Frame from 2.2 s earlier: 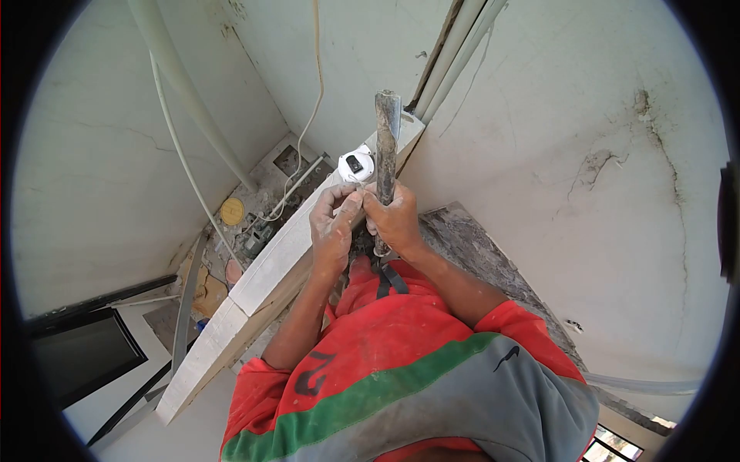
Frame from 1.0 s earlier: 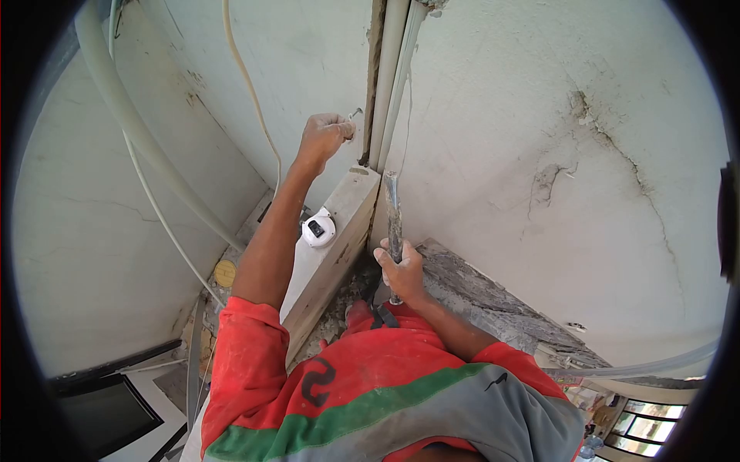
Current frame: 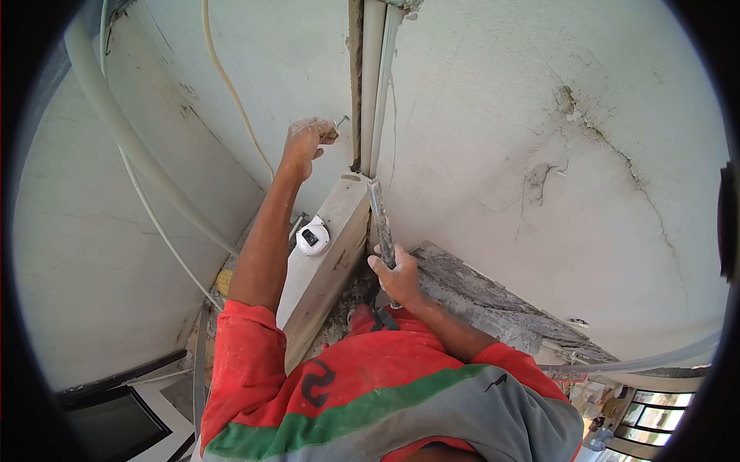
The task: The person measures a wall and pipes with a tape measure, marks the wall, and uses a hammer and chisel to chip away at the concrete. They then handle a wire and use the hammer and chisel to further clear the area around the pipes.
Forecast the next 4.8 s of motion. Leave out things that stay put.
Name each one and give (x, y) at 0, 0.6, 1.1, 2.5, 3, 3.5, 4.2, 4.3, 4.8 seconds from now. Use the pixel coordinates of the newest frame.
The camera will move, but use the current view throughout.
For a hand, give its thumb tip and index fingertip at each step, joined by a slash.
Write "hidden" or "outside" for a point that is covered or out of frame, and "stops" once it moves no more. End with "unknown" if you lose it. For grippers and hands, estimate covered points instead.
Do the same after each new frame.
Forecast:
cement-crusted hatchet hammer: (384, 234) (379, 219) (358, 147) (358, 155) (361, 150) (358, 141) (355, 157) stops
right hand: (372, 258)/(380, 249) (366, 241)/(374, 236) (340, 133)/(350, 133) (343, 136)/(347, 136) (349, 130)/(352, 136) (348, 124)/(353, 127) (345, 131)/(342, 134) (344, 131)/(341, 136) (348, 132)/(347, 140)

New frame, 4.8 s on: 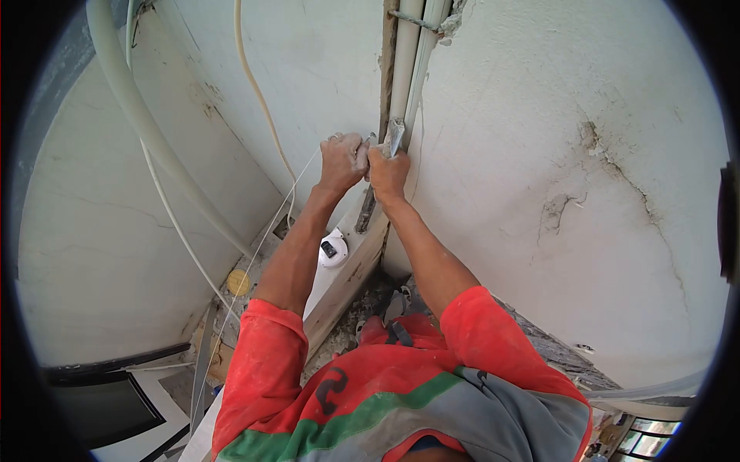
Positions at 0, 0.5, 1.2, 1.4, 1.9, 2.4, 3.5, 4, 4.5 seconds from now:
cement-crusted hatchet hammer: (380, 171) (382, 169) (382, 176) (381, 183) (354, 198) (348, 255) (263, 329) stops
thin white string: (356, 141) (361, 139) (330, 150) (312, 179) (293, 228) (242, 254) (209, 286) (220, 314) (241, 319)
left hand: (365, 144)/(357, 152) (345, 129)/(338, 140) (326, 157)/(328, 169) (308, 186)/(312, 195) (291, 236)/(297, 241) (239, 263)/(247, 265) (206, 297)/(213, 282) (206, 335)/(187, 315) (241, 324)/(245, 324)
right hand: (374, 148)/(372, 156) (372, 148)/(373, 158) (369, 157)/(372, 163) (362, 164)/(368, 167) (340, 190)/(341, 183) (321, 258)/(320, 243) (222, 300)/(219, 290) (234, 317)/(237, 310) (250, 319)/(251, 321)

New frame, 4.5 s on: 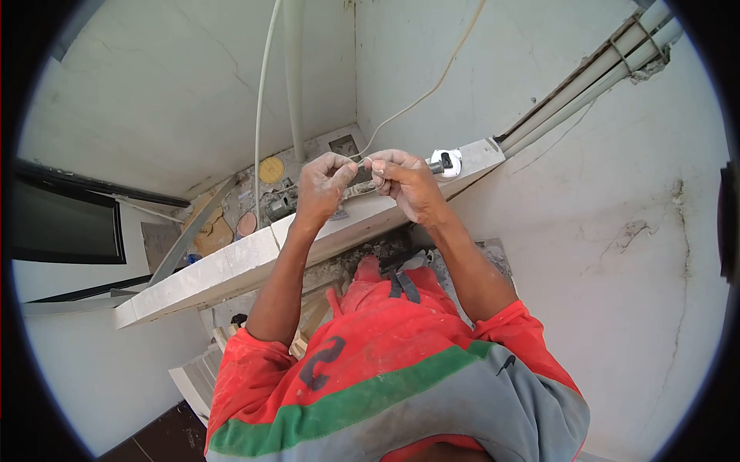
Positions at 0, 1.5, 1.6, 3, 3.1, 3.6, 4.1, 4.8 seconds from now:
thin white string: (358, 162) (372, 170) (373, 171) (528, 99) (528, 99) (522, 108) (521, 104) (515, 116)
left hand: (352, 167)/(352, 171) (367, 176)/(370, 180) (371, 177)/(373, 180) (523, 97)/(518, 99) (523, 97)/(518, 98) (517, 100)/(514, 102) (511, 101)/(508, 103) (508, 116)/(504, 121)
right hand: (376, 165)/(368, 169) (385, 172)/(386, 160) (384, 177)/(385, 165) (534, 101)/(527, 103) (534, 100)/(528, 104) (534, 103)/(525, 106) (538, 108)/(534, 108) (526, 108)/(521, 108)

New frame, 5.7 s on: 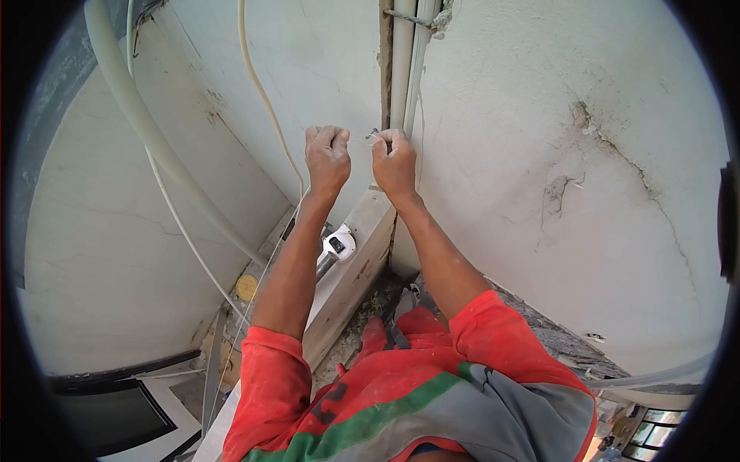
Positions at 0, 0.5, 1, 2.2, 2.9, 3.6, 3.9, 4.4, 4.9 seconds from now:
thin white string: (364, 140) (325, 203) (288, 251) (264, 325) (258, 325) (270, 311) (275, 308) (284, 302) (297, 296)
left hand: (344, 133)/(342, 136) (318, 197)/(315, 200) (268, 243)/(265, 242) (260, 327)/(263, 333) (246, 328)/(245, 327) (271, 316)/(277, 316) (278, 315)/(283, 315) (285, 306)/(287, 306) (298, 304)/(299, 302)
right hand: (381, 142)/(382, 136) (337, 205)/(334, 200) (305, 259)/(310, 261) (270, 322)/(267, 312) (270, 328)/(271, 326) (281, 321)/(280, 316) (285, 317)/(289, 314) (295, 306)/(295, 300) (303, 295)/(303, 287)

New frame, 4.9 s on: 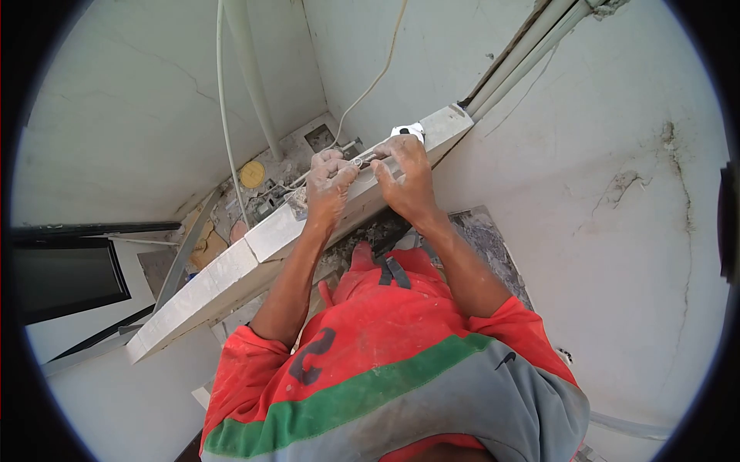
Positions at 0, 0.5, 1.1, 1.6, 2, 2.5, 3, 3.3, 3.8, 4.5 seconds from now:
thin white string: (361, 162) (393, 150) (474, 70) (481, 58) (481, 62) (474, 68) (478, 68) (479, 67) (476, 71) (478, 74)
left hand: (355, 172)/(354, 172) (392, 160)/(391, 154) (467, 73)/(462, 72) (473, 59)/(469, 58) (477, 61)/(472, 61) (472, 66)/(463, 68) (479, 61)/(472, 66) (486, 60)/(478, 61) (484, 61)/(478, 64) (476, 73)/(477, 81)
right hand: (374, 160)/(376, 152) (400, 153)/(398, 156) (480, 73)/(476, 77) (491, 57)/(487, 61) (490, 63)/(484, 65) (479, 73)/(474, 73) (483, 71)/(478, 71) (480, 82)/(474, 83) (473, 86)/(470, 93) (471, 90)/(467, 96)

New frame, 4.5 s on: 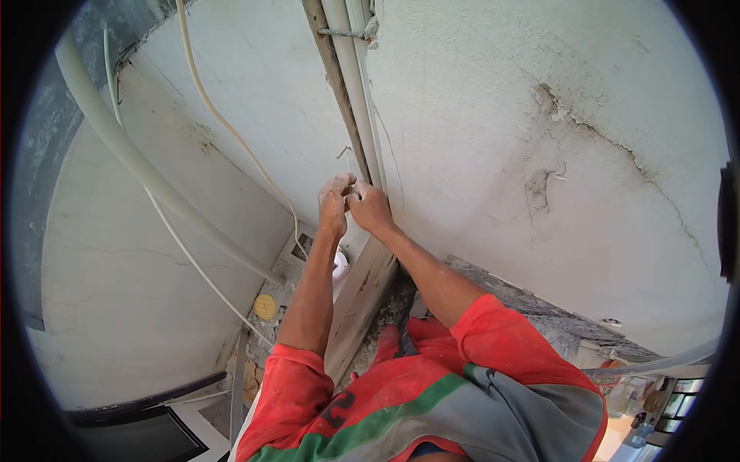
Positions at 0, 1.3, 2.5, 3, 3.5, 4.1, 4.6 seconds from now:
thin white string: (348, 172) (331, 184) (335, 192) (333, 190) (327, 173) (322, 232) (322, 232)
left hand: (344, 174)/(352, 178) (319, 208)/(327, 205) (329, 213)/(334, 208) (324, 218)/(327, 212) (344, 160)/(334, 163) (295, 275)/(292, 268) (296, 328)/(288, 326)
right hand: (350, 193)/(353, 198) (348, 162)/(352, 166) (347, 156)/(349, 164) (351, 183)/(351, 184) (319, 304)/(332, 308) (316, 309)/(313, 305) (311, 317)/(305, 312)

